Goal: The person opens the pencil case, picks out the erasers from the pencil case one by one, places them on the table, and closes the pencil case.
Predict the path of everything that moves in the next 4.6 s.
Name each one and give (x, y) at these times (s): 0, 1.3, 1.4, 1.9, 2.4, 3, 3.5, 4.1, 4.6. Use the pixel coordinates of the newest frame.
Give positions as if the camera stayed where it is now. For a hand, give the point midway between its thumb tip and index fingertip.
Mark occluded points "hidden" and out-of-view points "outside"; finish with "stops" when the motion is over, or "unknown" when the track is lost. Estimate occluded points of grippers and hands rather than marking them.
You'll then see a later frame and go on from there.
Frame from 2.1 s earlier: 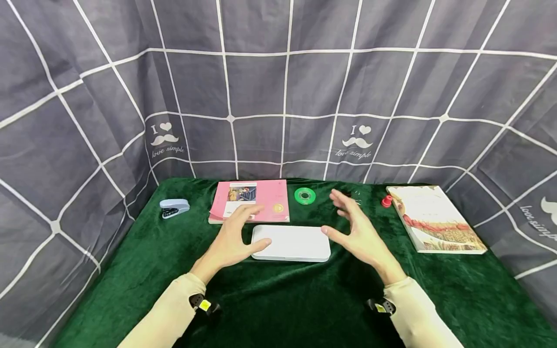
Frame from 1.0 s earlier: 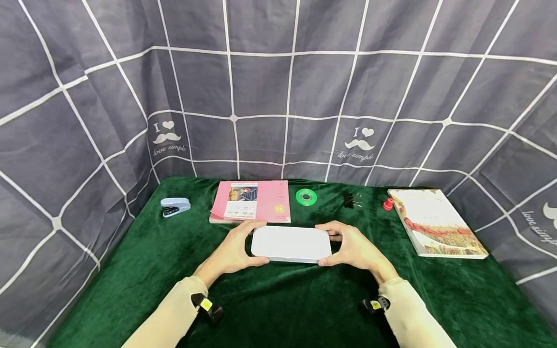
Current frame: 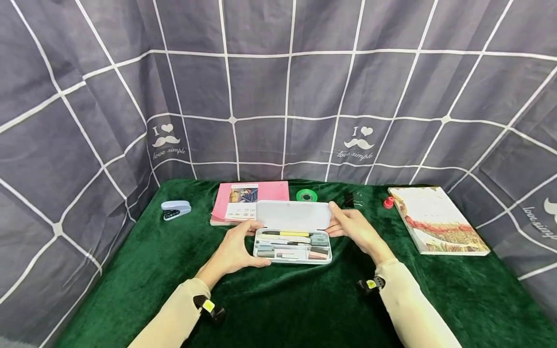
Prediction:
gray-blue rectangular eraser: (319, 237) (320, 237) (320, 237) (356, 223) (385, 243) (387, 247) stops
right hand: (331, 212) (318, 242) (319, 241) (359, 224) (387, 245) (388, 249) (370, 233) (323, 234) (317, 244)

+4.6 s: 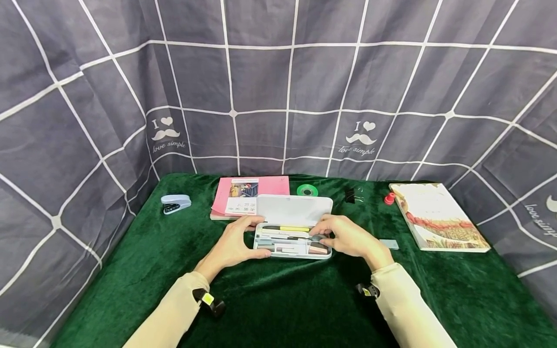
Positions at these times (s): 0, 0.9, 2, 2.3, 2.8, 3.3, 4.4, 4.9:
light blue rounded eraser: (319, 238) (330, 229) (393, 264) stops
dark gray eraser: (319, 245) (319, 245) (319, 245) (319, 245) (319, 245) (319, 245) (317, 243) (353, 222)
right hand: (317, 240) (334, 229) (392, 266) (391, 265) (358, 236) (325, 232) (322, 245) (354, 224)

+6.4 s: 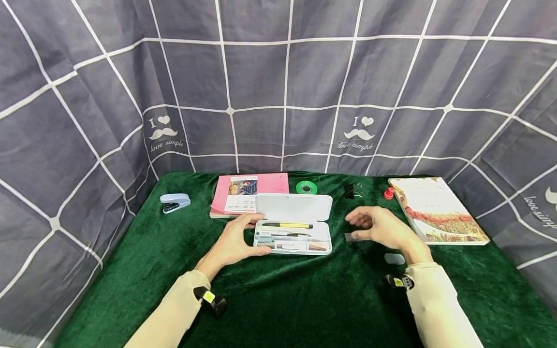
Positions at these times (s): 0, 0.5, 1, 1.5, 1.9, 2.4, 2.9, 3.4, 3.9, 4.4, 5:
salmon pink eraser: (317, 246) (317, 246) (316, 245) (330, 233) (352, 239) (358, 258) stops
pale pink eraser: (284, 243) (284, 243) (284, 243) (284, 243) (284, 243) (284, 243) (284, 243) (284, 243) (284, 243) (283, 242) (288, 232)
right hand: (352, 227) (333, 222) (316, 248) (331, 234) (357, 241) (357, 258) (356, 256) (324, 224) (284, 237) (279, 244) (287, 232)

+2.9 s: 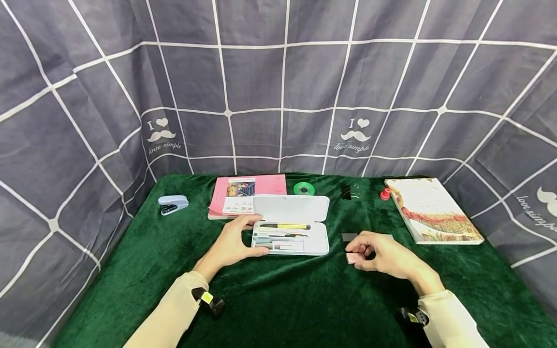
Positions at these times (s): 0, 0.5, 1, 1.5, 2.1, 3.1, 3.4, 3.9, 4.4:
pale pink eraser: (282, 243) (282, 243) (282, 243) (281, 242) (285, 232) (390, 259) (399, 281) stops
right hand: (353, 256) (322, 224) (282, 237) (277, 245) (284, 232) (390, 262) (395, 284) (398, 287) (390, 267)

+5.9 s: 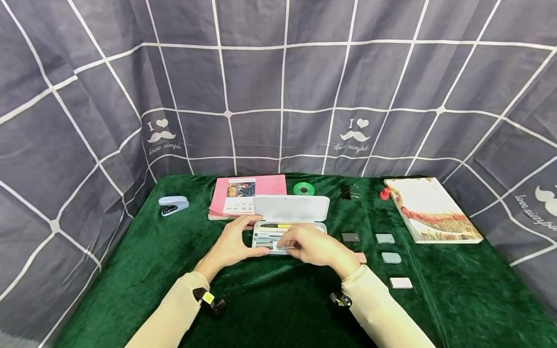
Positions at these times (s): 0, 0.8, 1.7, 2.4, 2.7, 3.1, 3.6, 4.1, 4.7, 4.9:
whitish gray eraser: (286, 246) (289, 243) (391, 258) (412, 313) stops
right hand: (286, 251) (291, 244) (395, 263) (412, 314) (411, 315) (409, 314) (359, 242) (274, 226) (262, 242) (264, 243)

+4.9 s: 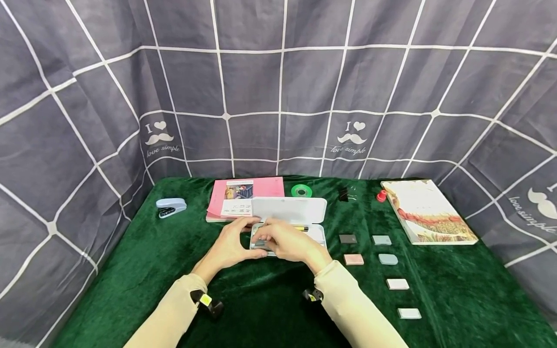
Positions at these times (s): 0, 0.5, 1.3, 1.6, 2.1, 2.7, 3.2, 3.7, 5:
blue rounded eraser: (260, 242) (262, 240) (333, 227) (356, 252) (361, 283) (361, 285) (361, 286) hidden hidden
gray eraser: (261, 246) (261, 246) (261, 246) (261, 246) (261, 246) (261, 246) (261, 246) (261, 246) (280, 230)
right hand: (261, 244) (266, 239) (340, 229) (362, 255) (363, 288) (361, 288) (345, 250) (272, 228) (285, 228)

